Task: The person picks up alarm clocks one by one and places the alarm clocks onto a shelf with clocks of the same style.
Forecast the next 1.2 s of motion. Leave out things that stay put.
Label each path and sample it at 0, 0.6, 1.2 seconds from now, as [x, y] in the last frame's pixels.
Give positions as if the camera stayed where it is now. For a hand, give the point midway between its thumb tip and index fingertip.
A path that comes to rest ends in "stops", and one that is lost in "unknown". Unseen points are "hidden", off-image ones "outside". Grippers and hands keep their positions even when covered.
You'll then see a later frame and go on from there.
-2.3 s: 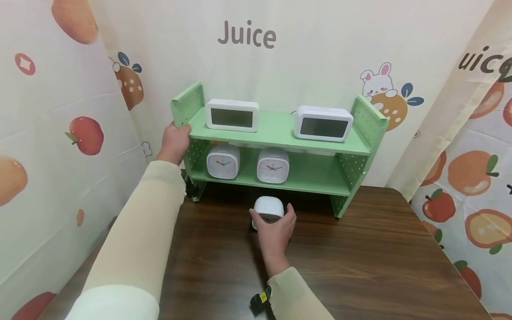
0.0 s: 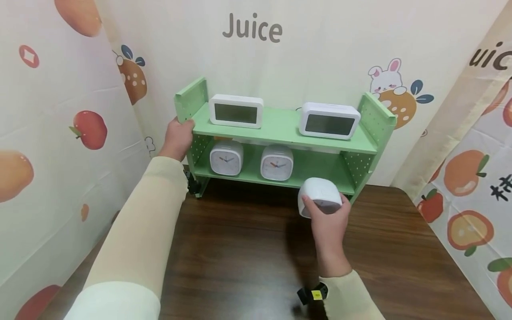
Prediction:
white square analog alarm clock: [319, 198] [334, 175] [330, 170]
right hand: [323, 194] [339, 168] [334, 163]

